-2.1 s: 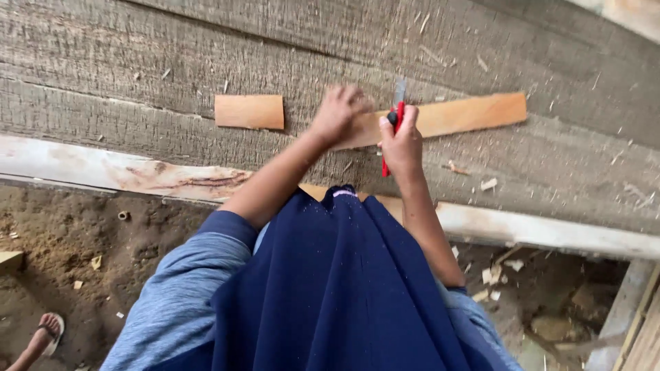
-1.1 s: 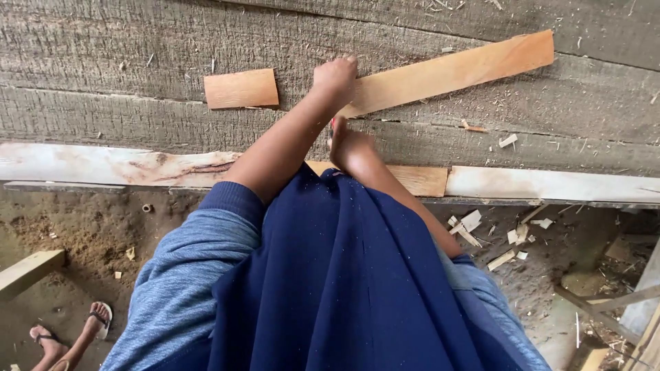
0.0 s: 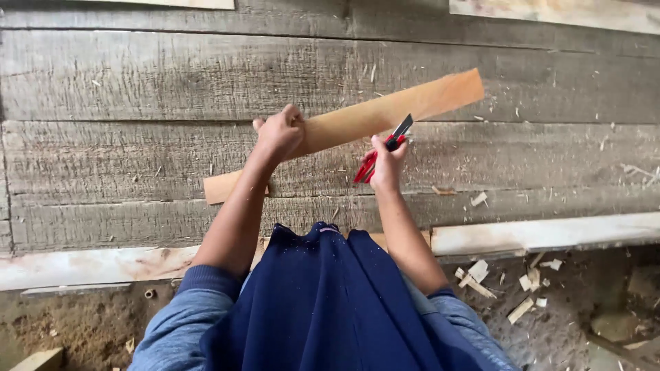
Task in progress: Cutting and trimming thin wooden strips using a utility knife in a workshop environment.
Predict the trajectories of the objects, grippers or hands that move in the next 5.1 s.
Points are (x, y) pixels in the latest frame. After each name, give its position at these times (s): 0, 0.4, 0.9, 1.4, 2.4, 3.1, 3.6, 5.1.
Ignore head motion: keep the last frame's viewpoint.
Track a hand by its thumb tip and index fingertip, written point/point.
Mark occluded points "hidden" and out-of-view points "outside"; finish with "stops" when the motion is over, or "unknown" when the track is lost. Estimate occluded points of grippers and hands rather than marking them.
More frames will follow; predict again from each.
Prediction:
red utility knife: (383, 150) (378, 127) (370, 61) (372, 59) (370, 49) (378, 48) (376, 40) (380, 32)
medium-length orange wood strip: (379, 114) (387, 89) (367, 10) outside outside outside outside outside
left hand: (297, 124)/(304, 122) (304, 108)/(311, 76) (321, 58)/(321, 26) (311, 46)/(299, 20) (305, 25)/(290, 1) (301, 22)/(285, 1) (301, 20)/(290, 3) (306, 26)/(295, 2)
right hand: (374, 136)/(391, 136) (377, 109)/(390, 110) (371, 39)/(382, 42) (368, 43)/(386, 37) (364, 32)/(380, 24) (377, 29)/(391, 24) (373, 24)/(387, 15) (380, 13)/(390, 10)

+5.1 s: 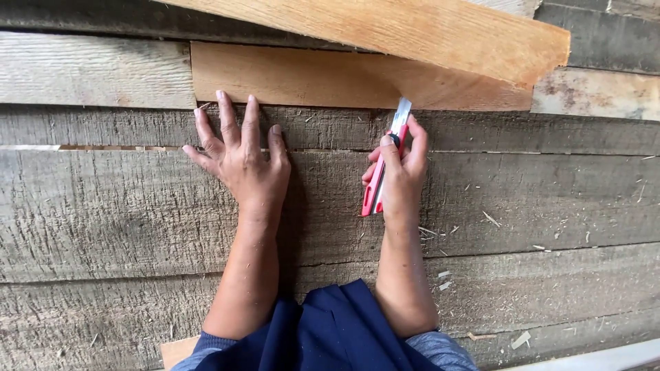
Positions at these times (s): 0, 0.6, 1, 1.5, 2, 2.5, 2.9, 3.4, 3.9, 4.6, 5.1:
red utility knife: (387, 158) (387, 158) (369, 161) (298, 153) (256, 112) (287, 103) (251, 120) (243, 121) (242, 121) (249, 116) (270, 121)
medium-length orange wood strip: (361, 79) (352, 82) (337, 85) stops
left hand: (274, 128)/(256, 96) (278, 130)/(260, 101) (273, 126)/(251, 101) (193, 137)/(151, 121) (191, 133)/(143, 111) (209, 141)/(148, 103) (211, 140)/(145, 104) (208, 142)/(151, 107) (206, 141)/(148, 108) (210, 140)/(154, 104) (211, 137)/(156, 103)
right hand: (388, 136)/(405, 119) (388, 139)/(409, 122) (362, 144)/(382, 115) (245, 141)/(221, 113) (230, 116)/(201, 92) (266, 98)/(249, 77) (252, 122)/(239, 88) (247, 128)/(240, 92) (246, 131)/(233, 95) (252, 114)/(241, 83) (253, 117)/(231, 92)

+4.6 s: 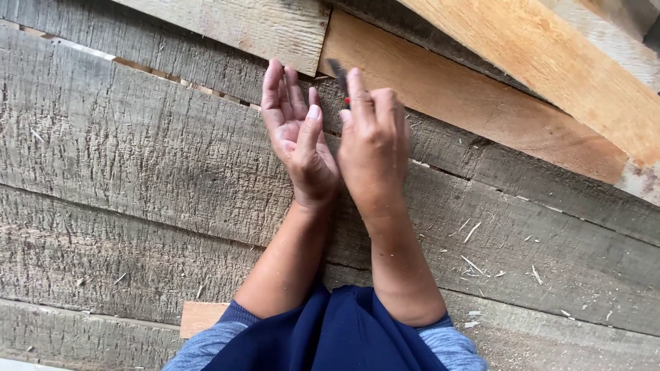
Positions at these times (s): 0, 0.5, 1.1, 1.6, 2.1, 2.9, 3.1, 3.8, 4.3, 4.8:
red utility knife: (349, 104) (371, 115) (382, 142) (501, 185) (511, 185) (498, 233) (490, 285) (341, 332) (337, 352) (374, 357)
medium-length orange wood strip: (471, 99) (471, 99) (471, 99) (472, 101) (467, 101) (474, 103) (509, 117) stops
small orange wood rectangle: (206, 316) (206, 316) (206, 316) (206, 316) (206, 316) (206, 316) (206, 316) (222, 286) (257, 319) (320, 353)
left hand: (318, 119)/(274, 69) (319, 116)/(277, 68) (347, 123)/(326, 76) (374, 126)/(381, 101) (375, 129)/(384, 103) (373, 120)/(382, 101) (365, 143)/(387, 128) (255, 279)/(246, 239) (265, 312)/(284, 304) (340, 360)/(352, 357)
right hand: (350, 104)/(356, 70) (353, 106)/(347, 77) (358, 125)/(356, 93) (499, 176)/(529, 157) (510, 174)/(539, 159) (492, 222)/(511, 204) (471, 288)/(503, 269) (334, 346)/(339, 321) (324, 361)/(330, 334) (348, 353)/(370, 338)

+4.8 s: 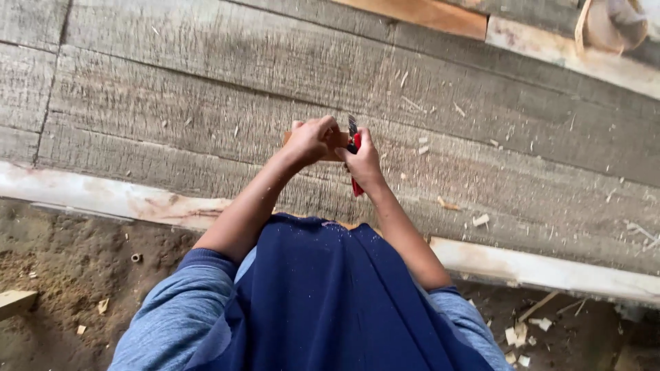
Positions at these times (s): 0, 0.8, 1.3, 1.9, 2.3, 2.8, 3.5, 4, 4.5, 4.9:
red utility knife: (355, 151) (403, 28) outside (401, 50) (381, 114) (354, 152) (319, 152) (248, 144) (245, 140) (282, 148)
small orange wood rectangle: (318, 145) (329, 96) stops
long orange wood strip: outside outside outside outside (222, 70) (240, 118) (236, 121) (183, 80) (119, 112) (223, 161)
left hand: (331, 144)/(337, 135) (366, 47)/(381, 32) outside (363, 4)/outside (335, 113)/(331, 108) (311, 151)/(312, 151) (266, 141)/(266, 139) (147, 71)/(132, 47) (59, 87)/(86, 84) (187, 176)/(191, 181)
right hand: (337, 149)/(349, 136) (396, 27)/(406, 15) outside (393, 44)/(404, 31) (369, 121)/(374, 78) (345, 172)/(350, 132) (306, 176)/(315, 135) (233, 151)/(232, 108) (217, 133)/(217, 111) (266, 127)/(275, 126)

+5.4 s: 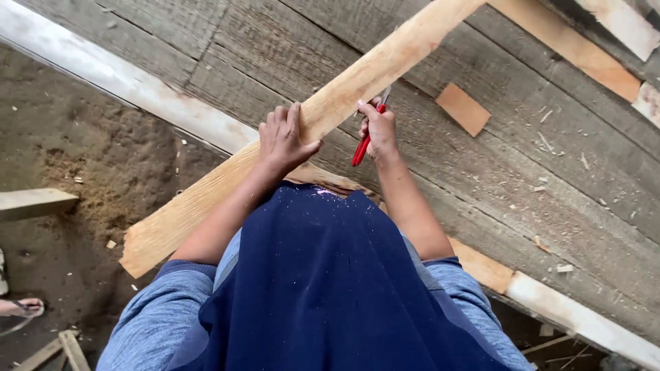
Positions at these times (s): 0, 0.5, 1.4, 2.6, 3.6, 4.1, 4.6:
red utility knife: (371, 129) (288, 108) (271, 101) (270, 106) outside outside outside
long orange wood strip: (315, 117) (203, 112) (155, 106) (158, 49) stops
left hand: (318, 145)/(297, 102) (215, 117)/(179, 84) (171, 114)/(128, 81) (236, 101)/(225, 57) outside outside outside
right hand: (361, 103)/(370, 105) (270, 90)/(279, 82) (243, 89)/(258, 76) (255, 112)/(268, 95) outside outside outside

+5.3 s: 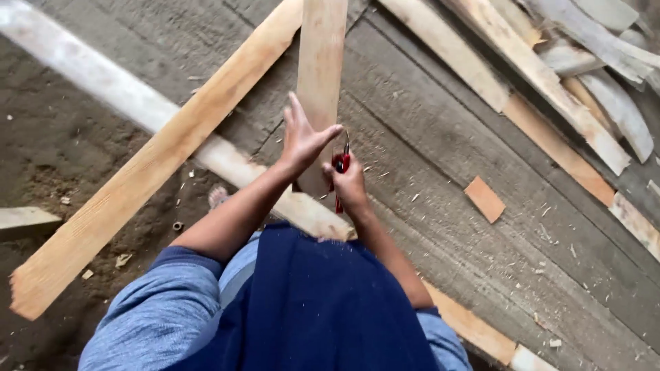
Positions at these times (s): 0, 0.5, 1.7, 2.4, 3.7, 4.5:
red utility knife: (342, 170) (277, 148) (419, 221) (382, 213) (357, 203) (303, 185)
long orange wood strip: (173, 142) (224, 150) (411, 222) (463, 279) stops
pale beige wood strip: (321, 62) (226, 59) (301, 87) (334, 117) (347, 126) (341, 110)
left hand: (342, 129)/(291, 93) (236, 135)/(202, 96) (291, 140)/(265, 98) (323, 162)/(303, 120) (308, 168)/(306, 141) (291, 202)/(291, 188)
right hand: (322, 166)/(332, 162) (263, 135)/(274, 135) (407, 221)/(410, 225) (371, 217)/(380, 209) (352, 211)/(360, 186) (300, 192)/(308, 188)

